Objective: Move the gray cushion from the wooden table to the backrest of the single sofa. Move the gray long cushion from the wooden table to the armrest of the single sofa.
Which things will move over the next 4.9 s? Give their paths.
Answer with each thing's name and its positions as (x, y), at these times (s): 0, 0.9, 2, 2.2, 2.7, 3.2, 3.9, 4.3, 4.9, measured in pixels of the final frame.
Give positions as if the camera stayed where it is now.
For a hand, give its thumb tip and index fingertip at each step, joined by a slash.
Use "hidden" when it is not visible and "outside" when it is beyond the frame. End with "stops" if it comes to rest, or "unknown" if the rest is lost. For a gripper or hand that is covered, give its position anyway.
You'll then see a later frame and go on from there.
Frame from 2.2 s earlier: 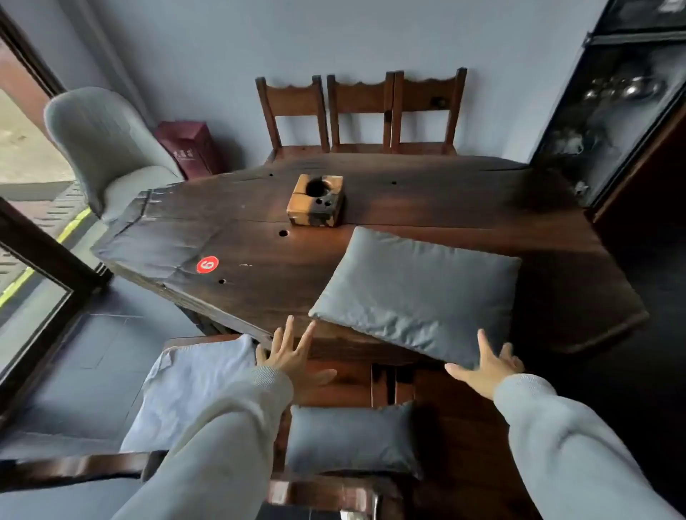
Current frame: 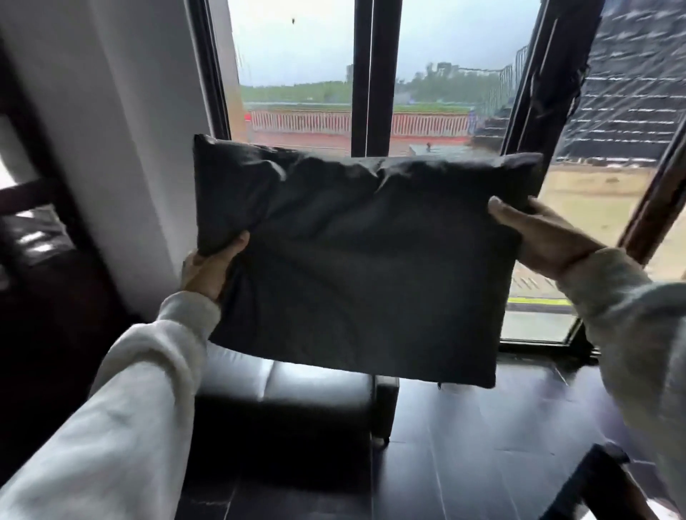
large gray cushion: (359, 263) (321, 248) (333, 317) (305, 299) stops
left hand: (242, 232)/(232, 239) (277, 215)/(260, 211) (300, 278)/(289, 277) (310, 275)/(307, 260) (377, 241)/(381, 237) (557, 331)/(586, 304) outside outside outside
right hand: (493, 190)/(471, 197) (360, 212)/(376, 209) (367, 278)/(379, 279) (360, 270)/(376, 264) (385, 242)/(409, 242) (584, 335)/(676, 363) unknown

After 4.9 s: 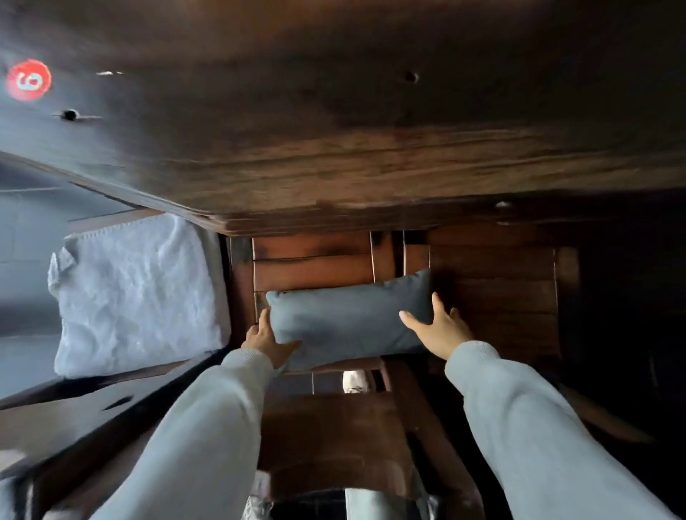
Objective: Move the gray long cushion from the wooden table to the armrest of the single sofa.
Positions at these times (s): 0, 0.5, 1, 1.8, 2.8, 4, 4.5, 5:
long gray cushion: (348, 319) (350, 311) (150, 335) hidden hidden outside outside outside
left hand: (300, 340)/(263, 308) (294, 309)/(265, 311) outside unknown
right hand: (401, 312)/(436, 293) (401, 320)/(438, 290) (265, 232)/(360, 222) unknown

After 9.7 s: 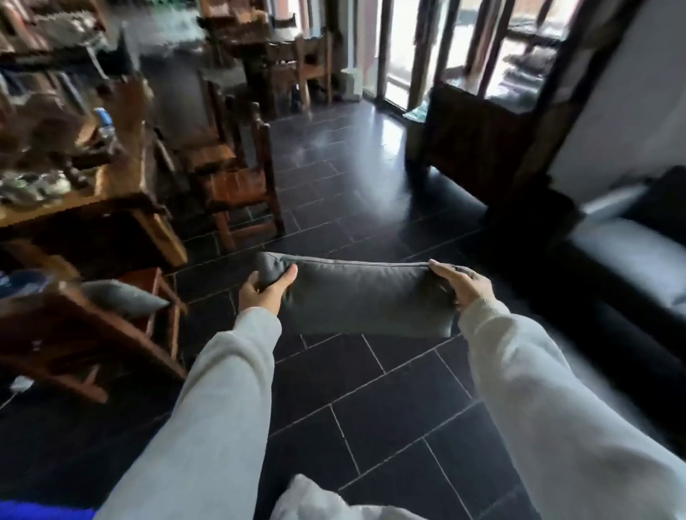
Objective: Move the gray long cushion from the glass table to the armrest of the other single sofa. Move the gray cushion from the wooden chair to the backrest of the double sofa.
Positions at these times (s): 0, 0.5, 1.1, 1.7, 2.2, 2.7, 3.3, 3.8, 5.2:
long gray cushion: (361, 297) (546, 242) (669, 199) outside (673, 165) (629, 194) (617, 204) (631, 184) hidden
left hand: (297, 268)/(284, 280) (495, 202)/(483, 205) (626, 163)/(616, 167) (657, 146)/(625, 155) (626, 164)/(621, 172) (601, 201)/(599, 203) (595, 212)/(588, 218) (603, 169)/(579, 171) (474, 149)/(447, 152)
right hand: (423, 265)/(430, 270) (643, 238)/(637, 263) outside outside outside (648, 191)/(649, 190) (628, 195)/(628, 200) (610, 168)/(606, 162) (475, 132)/(438, 110)

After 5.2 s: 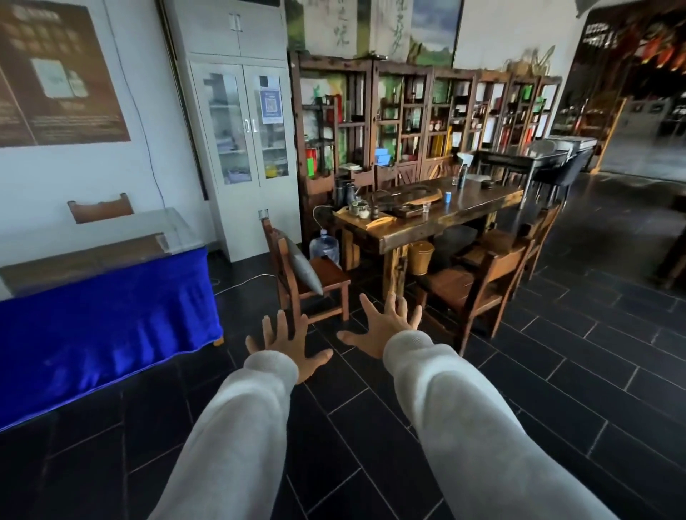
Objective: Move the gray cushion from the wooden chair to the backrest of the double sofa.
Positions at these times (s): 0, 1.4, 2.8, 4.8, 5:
large gray cushion: (301, 265) (301, 265) (296, 265) (413, 334) (426, 354)
left hand: (330, 347)/(301, 313) (298, 224)/(285, 217) (287, 242)/(292, 239) (428, 271)/(427, 281) (453, 282)/(453, 290)
right hand: (340, 332)/(365, 292) (302, 229)/(315, 221) (294, 254)/(302, 254) (383, 264)/(407, 277) (393, 304)/(391, 331)

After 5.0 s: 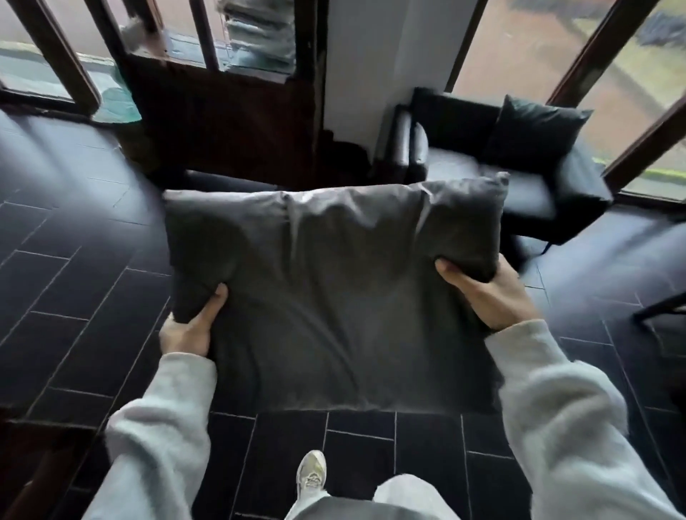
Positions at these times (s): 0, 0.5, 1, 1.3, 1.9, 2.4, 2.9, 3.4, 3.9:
large gray cushion: (338, 298) (477, 225) (548, 133) (530, 104) (517, 66) (490, 54) (461, 95) (457, 107) (463, 97)
left hand: (220, 287)/(207, 303) (406, 197)/(382, 205) (466, 139)/(454, 139) (470, 106)/(455, 110) (468, 73)/(452, 72) (446, 67)/(435, 61) (429, 101)/(419, 98) (429, 108)/(416, 111) (434, 103)/(418, 103)
right hand: (438, 262)/(454, 256) (541, 239)/(565, 253) (600, 152)/(620, 152) (578, 127)/(598, 126) (549, 81)/(555, 88) (511, 69)/(517, 73) (484, 111)/(490, 110) (480, 119)/(486, 125) (486, 112)/(494, 119)

